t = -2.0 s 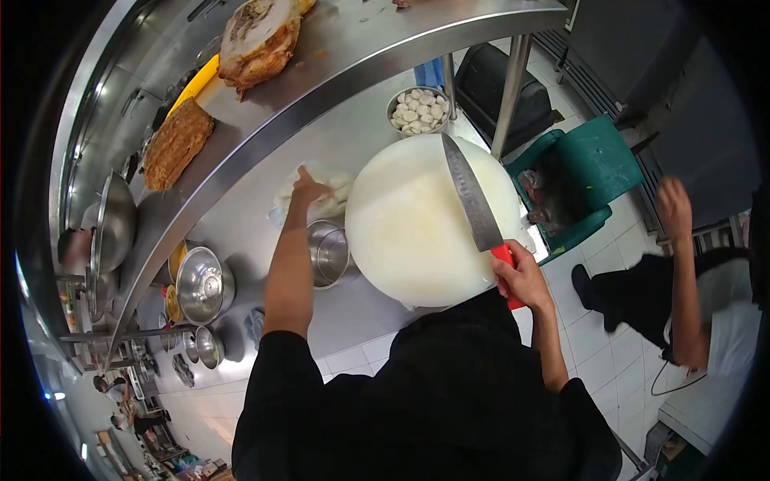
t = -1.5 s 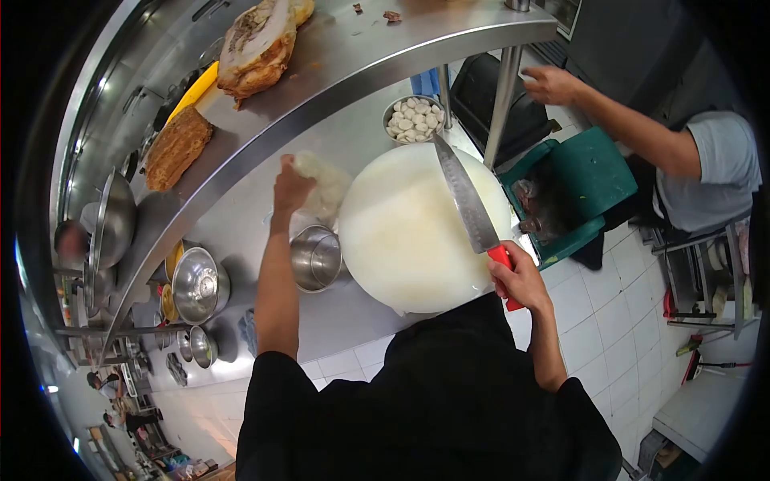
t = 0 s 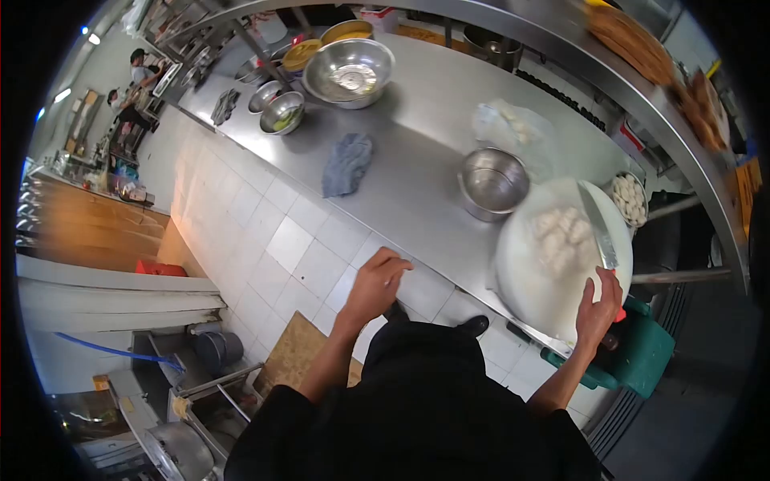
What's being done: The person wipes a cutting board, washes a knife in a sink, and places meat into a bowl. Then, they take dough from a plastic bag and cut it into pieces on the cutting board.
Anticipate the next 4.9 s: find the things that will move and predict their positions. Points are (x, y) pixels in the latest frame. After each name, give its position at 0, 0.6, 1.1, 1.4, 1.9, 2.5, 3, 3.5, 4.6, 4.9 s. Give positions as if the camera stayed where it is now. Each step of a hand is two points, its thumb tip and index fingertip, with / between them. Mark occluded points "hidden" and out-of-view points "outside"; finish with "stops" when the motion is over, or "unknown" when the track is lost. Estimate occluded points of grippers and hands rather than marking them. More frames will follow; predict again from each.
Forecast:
red-handled knife: (603, 240) (608, 258) stops
steel mixing bowl: hidden hidden hidden (199, 58) (199, 58) (204, 55) (179, 53) (190, 148) (338, 282) (411, 283)
left hand: (403, 274)/(407, 266) (214, 276)/(222, 263) (259, 296)/(265, 297) (242, 257)/(247, 257) (168, 222)/(168, 222) (180, 201)/(183, 203) (170, 188)/(172, 188) (198, 202)/(199, 203) (286, 73)/(289, 56) (592, 8)/outside
right hand: (593, 282)/(600, 269) (271, 212)/(269, 204) (177, 157)/(176, 159) (157, 143)/(157, 144) (180, 75)/(183, 75) (207, 45)/(210, 43) (184, 48)/(185, 47) (195, 149)/(195, 152) (340, 322)/(335, 326) (409, 327)/(400, 334)

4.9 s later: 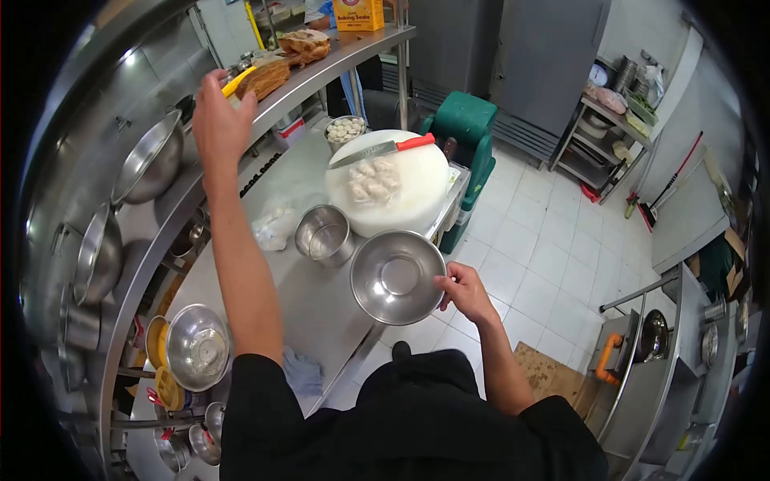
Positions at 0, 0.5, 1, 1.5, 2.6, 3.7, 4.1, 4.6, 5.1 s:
steel mixing bowl: (398, 277) (405, 196) (424, 196) (423, 185) (425, 183) (418, 200) (407, 207) (411, 210) (434, 202)
brown slab of fried meat: (265, 77) (318, 104) (422, 206) (422, 195) (423, 187) (428, 199) (420, 213) (430, 207) (450, 205)
roast chicken half: (304, 47) (304, 47) (304, 47) (291, 60) (414, 139) (413, 181) (403, 205) (412, 214) (430, 214)
blue-grey cleaning cloth: (301, 374) (301, 374) (301, 374) (301, 374) (301, 374) (301, 374) (301, 374) (290, 367) (318, 282)
left hand: (248, 92)/(223, 71) (335, 106)/(301, 86) (419, 128)/(404, 109) (316, 42)/(282, 26) (421, 139)/(402, 120) (423, 189)/(391, 167) (409, 199)/(380, 196) (276, 345)/(264, 357) (324, 270)/(302, 260)
right hand: (435, 279)/(443, 288) (434, 190)/(443, 194) (445, 184)/(448, 187) (445, 177)/(451, 180) (443, 173)/(450, 176) (437, 183)/(447, 185) (428, 194)/(440, 196) (436, 192)/(447, 195) (458, 189)/(464, 192)

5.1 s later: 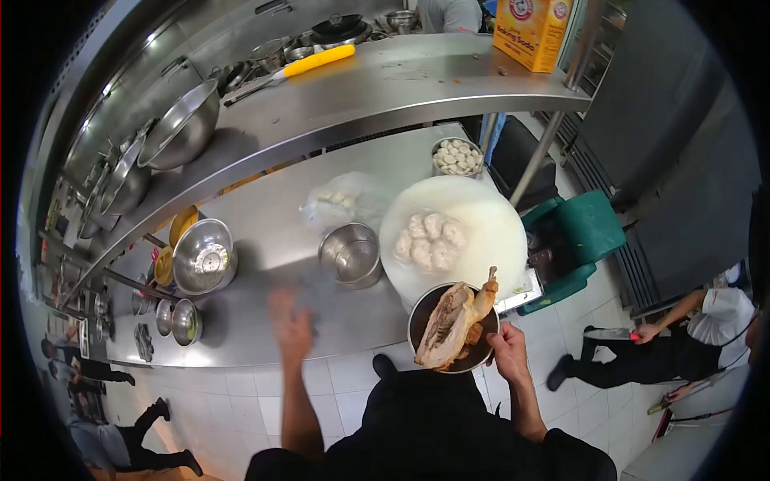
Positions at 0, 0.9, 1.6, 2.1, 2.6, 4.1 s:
steel mixing bowl: (454, 327) (520, 337) (488, 366) (521, 360) (547, 340) (681, 164)
brown slab of fried meat: (473, 334) (532, 348) (500, 379) (528, 376) hidden hidden
roast chicken half: (451, 323) (519, 335) (490, 362) (523, 356) (551, 336) (698, 152)
blue-grey cleaning cloth: (308, 301) (463, 62) (670, 249) (614, 240) (446, 96) (503, 97)
left hand: (304, 311)/(291, 289) (481, 52)/(457, 46) (647, 250)/(674, 254) (614, 217)/(623, 217) (423, 104)/(440, 87) (521, 100)/(530, 88)
right hand: (489, 333)/(491, 341) (546, 349)/(545, 356) (514, 384)/(511, 388) (539, 384)/(532, 382) (571, 359)/(568, 361) (723, 186)/(719, 195)

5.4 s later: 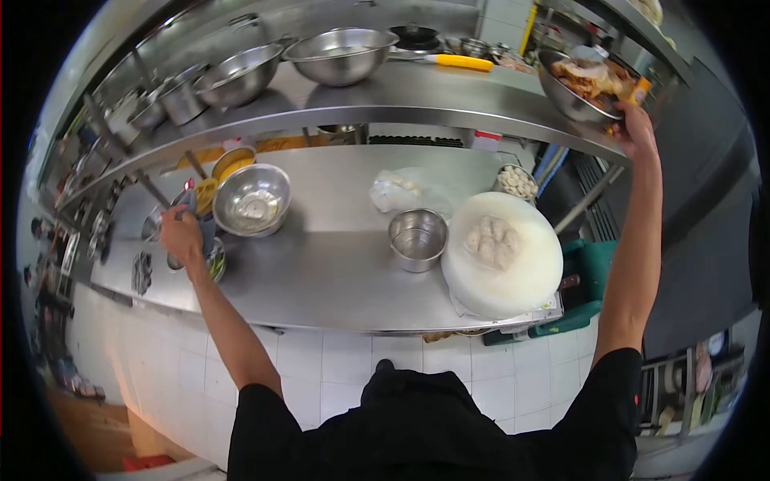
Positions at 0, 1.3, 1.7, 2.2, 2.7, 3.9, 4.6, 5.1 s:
steel mixing bowl: (585, 89) (562, 86) (560, 84) (556, 86) (546, 83) (566, 63) (684, 212) (649, 279)
roast chicken half: (594, 81) (567, 76) (566, 73) (559, 71) (544, 63) hidden (694, 206) (660, 278)
blue-grey cleaning cloth: (188, 216) (310, 114) (195, 145) (479, 125) (589, 158) (560, 135) (561, 114) (573, 112)
left hand: (181, 219)/(179, 209) (311, 139)/(325, 132) (197, 175)/(201, 153) (482, 145)/(501, 128) (608, 180)/(620, 173) (579, 150)/(580, 132) (546, 89)/(536, 61) (579, 107)/(553, 93)
right hand: (618, 100)/(616, 104) (596, 92)/(590, 95) (593, 92)/(590, 94) (588, 93)/(585, 95) (584, 88)/(579, 89) (608, 70)/(599, 77) (705, 220)/(702, 223) (670, 288)/(669, 299)

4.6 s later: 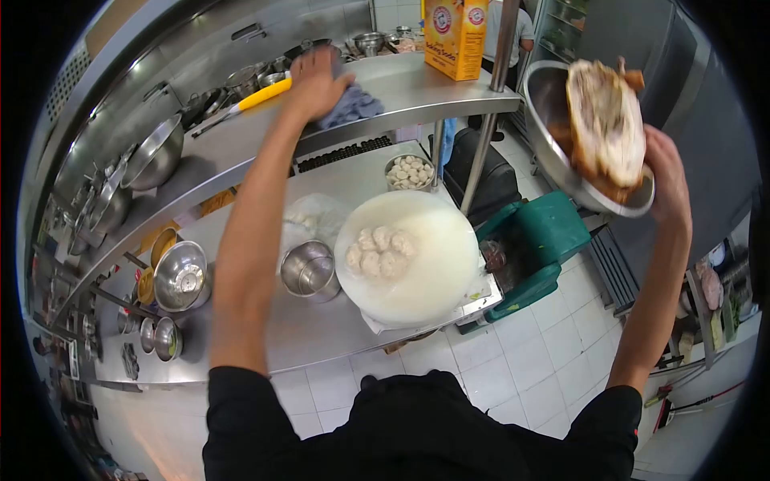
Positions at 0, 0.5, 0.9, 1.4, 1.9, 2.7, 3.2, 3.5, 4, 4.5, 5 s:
steel mixing bowl: (586, 141) (572, 247) (574, 262) (560, 264) (365, 77) (352, 70) (346, 66) stops
brown slab of fried meat: hidden (544, 243) (546, 256) (528, 261) hidden hidden hidden hidden hidden hidden hidden
roast chicken half: (605, 124) (588, 240) (588, 257) (573, 257) (364, 56) (339, 48) (328, 44) stops
blue-grey cleaning cloth: (345, 101) (385, 82) (459, 92) (359, 119) (125, 259) (203, 347) (203, 338) stops
left hand: (348, 75)/(328, 50) (414, 69)/(387, 67) (459, 114)/(475, 94) (362, 163)/(388, 144) (142, 272)/(144, 261) (208, 339)/(200, 327) (238, 307)/(239, 315) (303, 346)/(303, 353) (398, 371)/(398, 374) (403, 392)/(405, 386) (408, 388)/(413, 382)
right hand: (635, 137)/(632, 143) (614, 246)/(617, 261) (613, 265)/(615, 280) (609, 259)/(613, 273) (426, 56)/(424, 67) (471, 206)/(474, 211) (495, 254)/(506, 250) (492, 258)/(499, 256) (500, 262)/(498, 257) (468, 386)/(472, 379) (507, 379)/(510, 377)

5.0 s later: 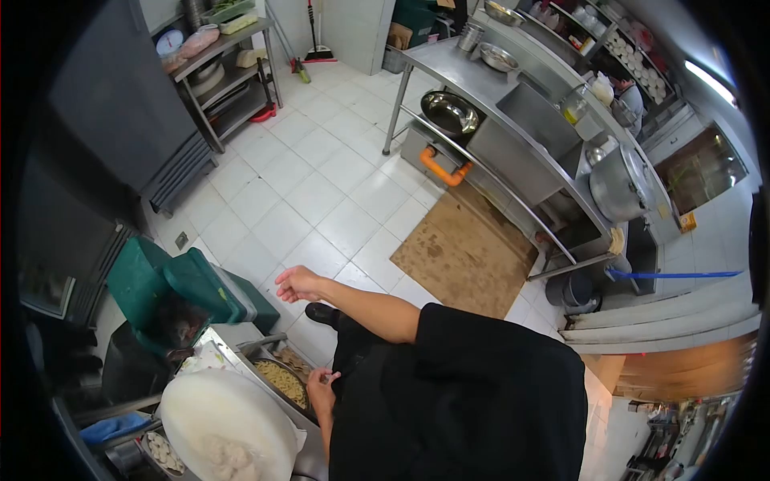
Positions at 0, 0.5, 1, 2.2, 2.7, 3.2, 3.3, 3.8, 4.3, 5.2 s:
clear plastic bag of large dough balls: (233, 459) (233, 459) (233, 459) (211, 469) (210, 473) (216, 479) outside outside outside outside
cleaver with dark wooden handle: hidden hidden (165, 358) (203, 404) outside outside outside (231, 467) outside outside
left hand: (338, 376)/(329, 374) (265, 377)/(265, 378) (256, 462)/(259, 464) outside outside outside outside outside outside outside
right hand: (278, 286)/(276, 282) (167, 327)/(160, 314) (154, 353)/(153, 352) (218, 384)/(219, 384) (237, 464)/(230, 458) outside/(234, 477) (238, 458)/(232, 456) (237, 444)/(227, 438) outside outside

